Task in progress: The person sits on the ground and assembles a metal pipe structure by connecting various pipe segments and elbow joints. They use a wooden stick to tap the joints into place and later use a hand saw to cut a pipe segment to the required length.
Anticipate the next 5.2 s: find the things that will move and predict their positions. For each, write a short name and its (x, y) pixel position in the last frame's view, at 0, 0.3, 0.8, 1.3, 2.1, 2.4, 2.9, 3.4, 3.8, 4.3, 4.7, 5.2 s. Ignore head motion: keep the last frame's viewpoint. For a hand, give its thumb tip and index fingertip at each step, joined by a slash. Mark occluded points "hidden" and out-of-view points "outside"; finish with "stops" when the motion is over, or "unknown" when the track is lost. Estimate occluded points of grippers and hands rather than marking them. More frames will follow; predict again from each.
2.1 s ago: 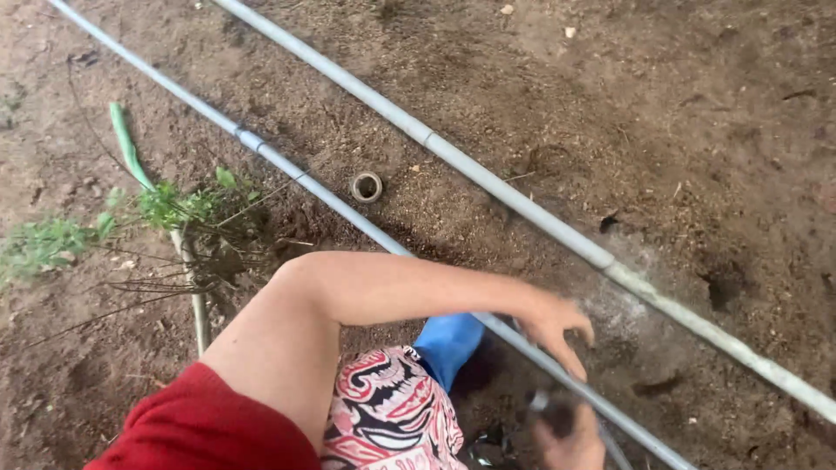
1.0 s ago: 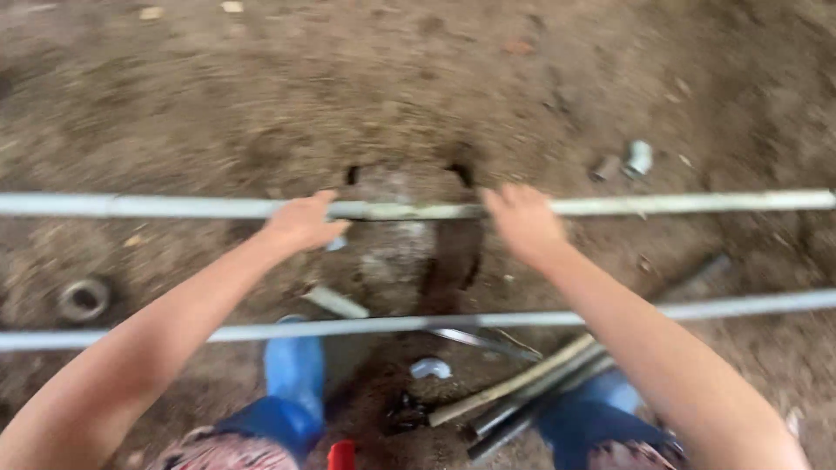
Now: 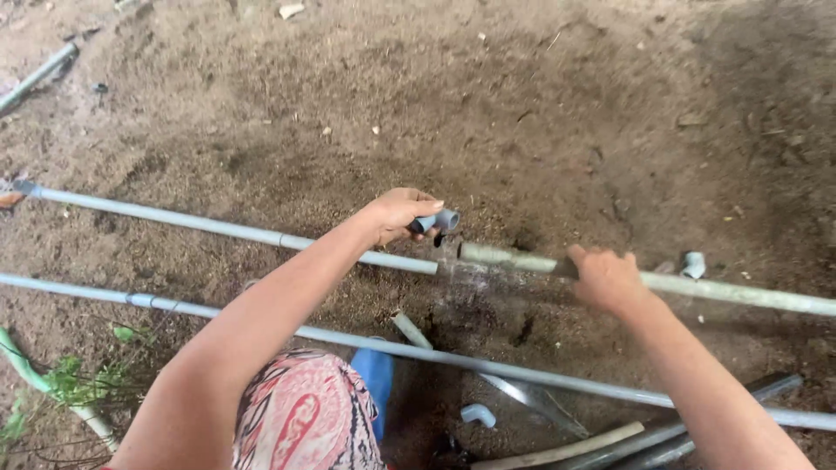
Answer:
stained greenish-white long pipe: (647, 281) (664, 287) (673, 276) (669, 281) (643, 273) (642, 271) (626, 283) (629, 250) stops
grey socketed elbow fitting: (436, 221) (447, 220) (454, 235) (451, 226) (450, 229) (449, 225) (431, 213) (436, 238) (441, 264) (443, 268) (437, 268) (435, 271)
smooth blue-grey elbow fitting: (478, 414) (478, 414) (478, 414) (478, 414) (478, 414) (478, 414) (478, 414) (478, 414) (478, 414) (483, 383) (475, 381) (452, 356)
left hand: (442, 201)/(435, 201) (449, 200)/(450, 198) (458, 214)/(458, 205) (454, 209)/(451, 205) (462, 238)/(460, 222) (463, 236)/(460, 216) (447, 214)/(439, 204) (438, 251)/(437, 232) (440, 278)/(446, 268) (440, 286)/(444, 266) (435, 283)/(441, 266) (432, 289)/(435, 270)
right hand: (581, 283)/(575, 263) (602, 282)/(596, 264) (609, 273)/(608, 252) (608, 276)/(604, 256) (603, 264)/(605, 261) (600, 260)/(601, 257) (579, 289)/(575, 273) (557, 321)/(561, 312) (549, 390)/(539, 390) (495, 387)/(498, 373) (486, 380)/(485, 373) (459, 368)/(461, 350)

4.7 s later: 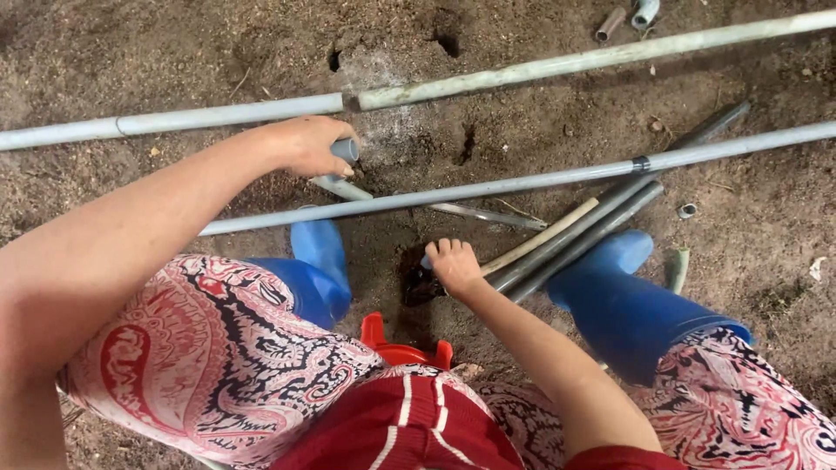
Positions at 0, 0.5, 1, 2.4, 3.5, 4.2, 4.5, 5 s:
stained greenish-white long pipe: (597, 59) (597, 59) (597, 59) (597, 59) (597, 59) (564, 113) (578, 125) (650, 93)
grey socketed elbow fitting: (342, 154) (338, 158) (351, 226) hidden (444, 293) (475, 301) stops
smooth blue-grey elbow fitting: (428, 260) (395, 243) (403, 167) (355, 148) (351, 131) (351, 121) (350, 122) (333, 107)
left hand: (348, 172)/(352, 147) (347, 181)/(346, 154) (351, 205)/(360, 174) (344, 160)/(345, 147) (328, 145)/(337, 137) (346, 143)/(336, 117) (341, 143)/(333, 106) (344, 139)/(340, 104)
right hand: (439, 256)/(437, 249) (408, 255)/(406, 235) (399, 181)/(412, 166) (388, 353)/(379, 344) (454, 296)/(458, 289) (514, 134)/(507, 108) (501, 129)/(494, 117) (536, 113)/(531, 89)

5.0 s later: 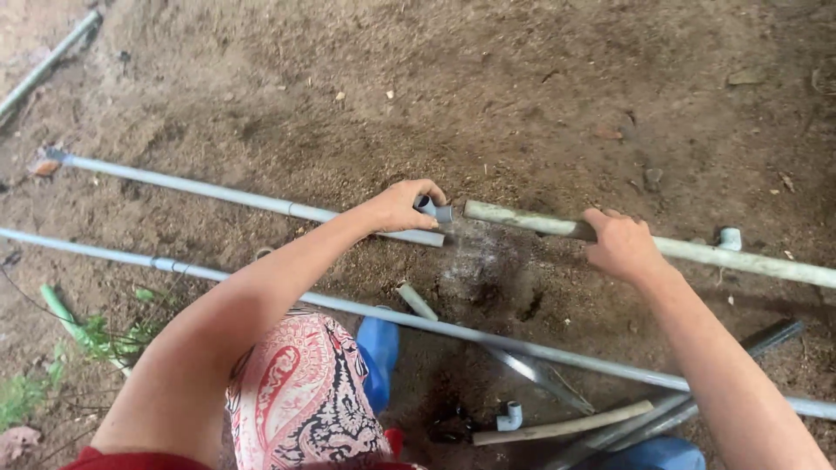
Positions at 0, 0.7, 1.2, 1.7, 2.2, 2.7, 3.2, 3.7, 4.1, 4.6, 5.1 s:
stained greenish-white long pipe: (650, 244) (665, 253) (658, 249) (657, 254) (651, 252) (652, 251) (650, 250) (645, 251) (636, 258) (608, 245) (608, 245)
smooth blue-grey elbow fitting: (432, 208) (446, 201) (437, 222) (442, 217) (444, 215) (445, 214) (447, 214) (447, 212) (449, 220) (452, 229) (494, 236)
left hand: (436, 228)/(440, 206) (453, 220)/(457, 191) (450, 215)/(444, 205) (454, 208)/(446, 204) (458, 205)/(454, 210) (460, 205)/(458, 211) (464, 190)/(458, 206) (466, 182)/(458, 208) (448, 218)/(447, 212) (469, 226)/(476, 207) (506, 236)/(518, 213)
right hand: (589, 248)/(588, 230) (594, 251)/(588, 230) (597, 249)/(587, 226) (594, 253)/(585, 233) (586, 254)/(578, 233) (586, 251)/(579, 236) (588, 247)/(580, 235) (585, 250)/(578, 236) (569, 259)/(563, 241) (528, 241)/(529, 207) (494, 254)/(498, 228)

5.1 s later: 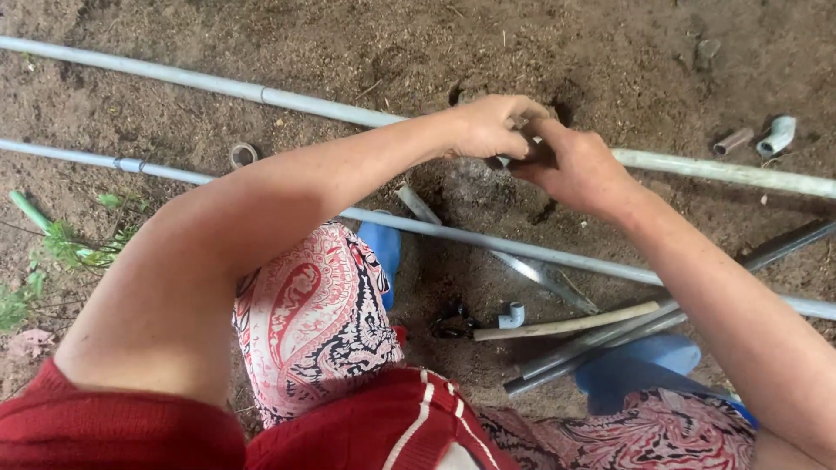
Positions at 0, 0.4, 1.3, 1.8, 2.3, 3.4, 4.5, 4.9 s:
smooth blue-grey elbow fitting: (512, 151) (588, 189) (607, 213) (596, 213) (536, 206) (472, 219) stops
short pale pipe offcut: (418, 206) (418, 206) (451, 199) (446, 182) (434, 191) (432, 193) (425, 177) (424, 176)
long dark grey pipe segment: (669, 308) (669, 308) (669, 308) (669, 308) (669, 308) (669, 308) (686, 272) (693, 287)
left hand: (531, 153)/(547, 122) (408, 192)/(424, 176) (423, 201)/(444, 193) (425, 190)/(433, 167) (430, 188)/(434, 168) (421, 185)/(423, 166) (407, 177)/(410, 154) (409, 175)/(413, 150)
right hand: (515, 176)/(520, 143) (608, 195)/(590, 184) (627, 223)/(615, 204) (612, 221)/(609, 205) (563, 211)/(558, 182) (635, 332)/(641, 325) (580, 314)/(597, 324) (596, 309)/(600, 317)

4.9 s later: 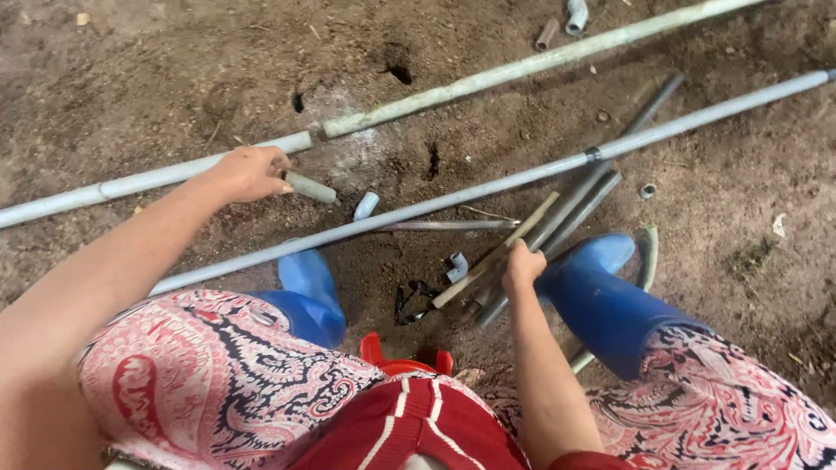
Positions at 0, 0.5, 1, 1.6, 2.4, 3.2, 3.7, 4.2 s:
stained greenish-white long pipe: (549, 60) (549, 60) (549, 60) (549, 60) (549, 60) (549, 60) (572, 50) (510, 110)
short pale pipe offcut: (308, 187) (306, 188) (305, 185) (319, 190) (308, 197) (300, 210) stops
long dark grey pipe segment: (581, 189) (584, 202) (582, 208) (593, 239) (579, 218) outside (162, 139) (122, 117)
left hand: (290, 191)/(285, 167) (285, 190)/(279, 167) (282, 189)/(277, 166) (298, 191)/(291, 169) (278, 208)/(283, 191) (315, 204)/(320, 175) (283, 194)/(286, 166) (272, 189)/(273, 162)
right hand: (516, 241)/(523, 248) (510, 245)/(527, 250) (522, 248)/(530, 252) (541, 247)/(551, 266) (592, 207)/(611, 212) (358, 170)/(367, 147) (449, 132)/(445, 118) (456, 172)/(448, 154)

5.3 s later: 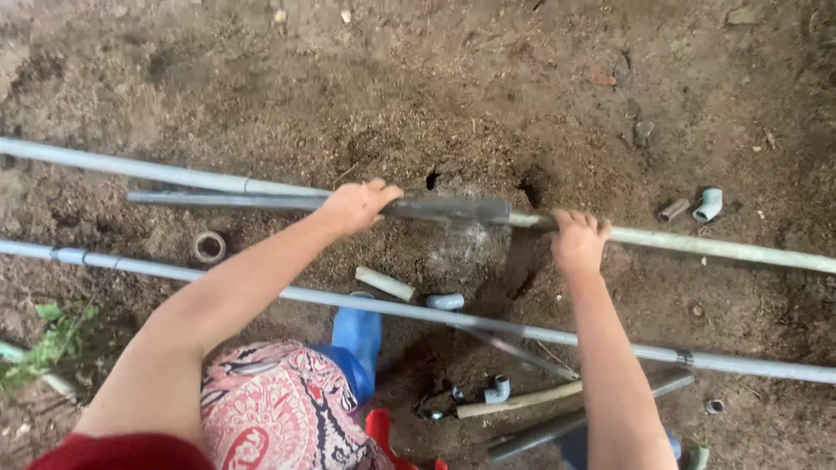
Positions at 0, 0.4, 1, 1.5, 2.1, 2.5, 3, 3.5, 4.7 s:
stained greenish-white long pipe: (647, 239) (647, 226) (659, 224) (658, 222) (664, 227) (587, 232) (642, 215) (653, 213) (685, 219)
light blue-grey pipe with end fitting: (216, 181) (231, 187) (228, 199) (229, 193) (231, 182) (189, 162) (221, 135) (216, 129) (294, 159)
long dark grey pipe segment: (317, 204) (344, 211) (331, 205) (371, 197) (300, 188) (324, 167) (299, 185) (307, 153) (339, 168)
narrow metal hand saw: (517, 352) (517, 352) (517, 352) (517, 352) (517, 352) (517, 352) (517, 352) (517, 352) (547, 331)
left hand: (378, 217)/(394, 194) (407, 223)/(422, 202) (409, 227)/(437, 218) (441, 230)/(461, 224) (392, 221)/(412, 211) (410, 197)/(424, 193) (388, 193)/(419, 174) (410, 200)/(433, 161) (481, 200)/(495, 175)
right hand: (554, 236)/(554, 215) (551, 225)/(561, 199) (537, 237)/(542, 223) (529, 209)/(533, 191) (513, 227)/(523, 208) (509, 224)/(507, 211) (522, 215)/(525, 200) (499, 211)/(512, 188) (561, 355)/(573, 344)

